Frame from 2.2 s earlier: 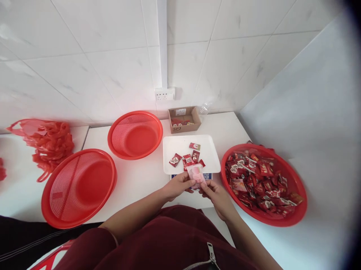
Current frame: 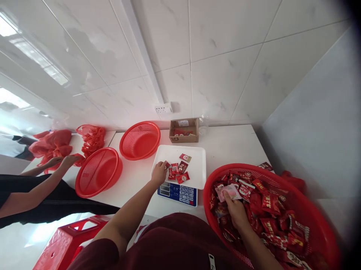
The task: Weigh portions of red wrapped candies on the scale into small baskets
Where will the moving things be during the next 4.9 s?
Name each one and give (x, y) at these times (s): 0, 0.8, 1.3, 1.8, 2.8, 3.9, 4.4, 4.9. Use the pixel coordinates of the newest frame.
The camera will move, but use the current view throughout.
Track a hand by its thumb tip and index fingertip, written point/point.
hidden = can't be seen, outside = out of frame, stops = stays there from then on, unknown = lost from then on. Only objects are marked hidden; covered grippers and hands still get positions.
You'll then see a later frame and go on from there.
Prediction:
pale pink packet: (228, 193) (225, 203) (221, 205) (222, 205) (222, 205) (224, 205) (224, 208) (229, 210)
handful of red wrapped candies: (171, 170) (176, 167) (169, 153) (133, 147) stops
few red wrapped candies: (184, 162) (184, 162) (184, 162) (184, 162) (184, 158) (143, 143) (143, 146) (143, 146)
small red wrapped candy: hidden hidden (146, 171) (146, 171) (146, 171) (146, 171) (155, 166) (140, 151)
left hand: (165, 170)/(167, 162) (181, 177)/(182, 165) (164, 155)/(166, 152) (152, 152)/(150, 143) (187, 173)/(191, 158) (145, 140)/(142, 136) (168, 162)/(178, 162) (155, 149)/(157, 146)
right hand: (222, 192)/(219, 199) (216, 200)/(216, 211) (212, 204)/(213, 214) unknown

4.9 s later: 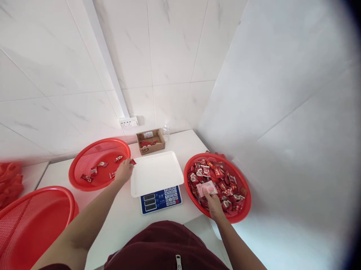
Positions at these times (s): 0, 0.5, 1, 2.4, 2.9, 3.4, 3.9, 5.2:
pale pink packet: (206, 189) (204, 186) (201, 187) (202, 203) (202, 203) (202, 203) (202, 203) hidden
large red candy packet: hidden hidden hidden hidden (222, 180) (216, 177) (169, 190) (146, 178)
bunch of red wrapped candies: hidden hidden hidden hidden (233, 180) (232, 180) (180, 190) (163, 175)
left hand: (131, 165)/(132, 161) (115, 173)/(112, 168) (121, 181)/(121, 177) (160, 191)/(160, 186) (169, 198)/(169, 191) (182, 200)/(181, 191) (166, 184)/(170, 185) (133, 206)/(133, 206)
right hand: (202, 188)/(201, 193) (202, 182)/(203, 189) (200, 184)/(200, 188) (216, 193)/(217, 181) (231, 180)/(229, 175) (226, 179)/(228, 174) (176, 190)/(178, 182) (170, 165)/(173, 162)

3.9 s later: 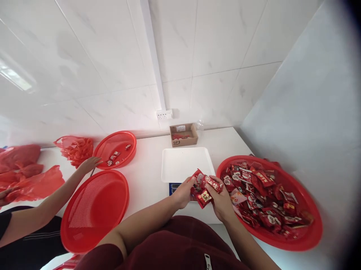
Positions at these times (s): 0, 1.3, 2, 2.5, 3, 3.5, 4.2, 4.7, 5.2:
large red candy packet: (199, 182) (176, 166) (176, 166) (180, 168) (166, 161) (144, 168) stops
bunch of red wrapped candies: (211, 186) (193, 167) (193, 167) (193, 167) (193, 167) (193, 167) (188, 167) (178, 159) (136, 182)
red and gold wrapped candy: (204, 197) hidden hidden hidden hidden (183, 153) stops
small red plastic basket: (95, 211) (95, 211) (137, 163) (135, 173) (135, 173) (135, 175) (135, 179) stops
left hand: (196, 175)/(199, 178) (162, 187)/(163, 187) (159, 185)/(160, 183) (181, 177)/(183, 163) (166, 166)/(165, 157) (154, 193)/(154, 187) (149, 199)/(153, 192) (143, 203)/(151, 193) (143, 203)/(150, 196)
right hand: (207, 184)/(210, 177) (201, 159)/(205, 157) (232, 195)/(239, 188) (232, 195)/(238, 186) (233, 195)/(236, 186) (208, 174)/(210, 168) (186, 165)/(186, 162) (171, 158)/(174, 154) (179, 158)/(180, 152)

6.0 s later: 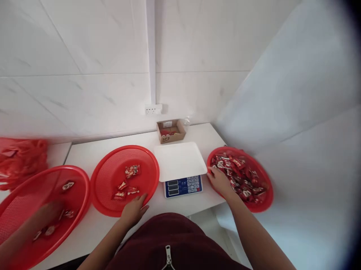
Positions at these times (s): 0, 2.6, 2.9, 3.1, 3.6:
orange and pink packet: (222, 181) (222, 181) (222, 181) (223, 180) (227, 174)
right hand: (207, 174)/(205, 169) (235, 182)/(232, 177) (235, 180)/(232, 176) (229, 179)/(225, 179) (235, 173)/(232, 174)

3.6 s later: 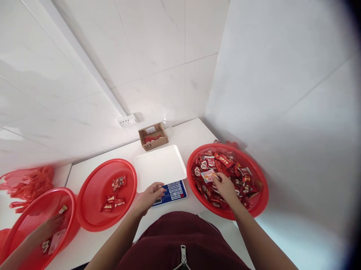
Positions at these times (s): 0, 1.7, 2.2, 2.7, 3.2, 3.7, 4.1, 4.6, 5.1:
orange and pink packet: (209, 176) (161, 200) (153, 200) (155, 199) (151, 200) (147, 182) (147, 174) stops
handful of red wrapped candies: hidden hidden (228, 189) (231, 177) (179, 168) (172, 170) (164, 170) stops
left hand: (165, 189)/(164, 186) (153, 199)/(153, 200) (148, 197)/(150, 196) (150, 196)/(152, 195) (144, 197)/(145, 198) (134, 186)/(138, 183) (142, 196)/(146, 195) (140, 201)/(142, 200) (145, 193)/(145, 193)
right hand: (213, 176)/(213, 177) (157, 200)/(156, 205) (220, 195)/(221, 183) (219, 175)/(223, 169) (173, 163)/(177, 158) (169, 165)/(172, 161) (168, 172)/(171, 168) (206, 187)/(213, 176) (210, 190)/(211, 181)

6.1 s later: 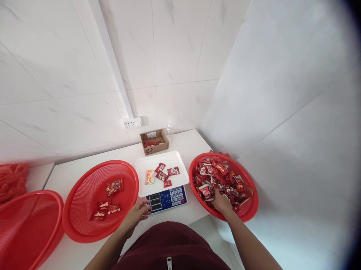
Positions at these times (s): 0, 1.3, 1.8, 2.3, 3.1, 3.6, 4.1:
orange and pink packet: (149, 177) (149, 177) (149, 177) (149, 177) (156, 170) stops
red and white wrapped candy: (209, 199) (168, 179) (191, 184) hidden hidden hidden hidden
left hand: (151, 204)/(150, 203) (145, 209)/(145, 207) (140, 209)/(140, 207) (154, 203)/(155, 189) (177, 181)/(172, 166) (173, 175)/(172, 168) (171, 176)/(169, 166)
right hand: (210, 201)/(213, 190) (167, 176)/(172, 174) (190, 174)/(194, 173) (203, 198)/(204, 194) (203, 201)/(200, 198) stops

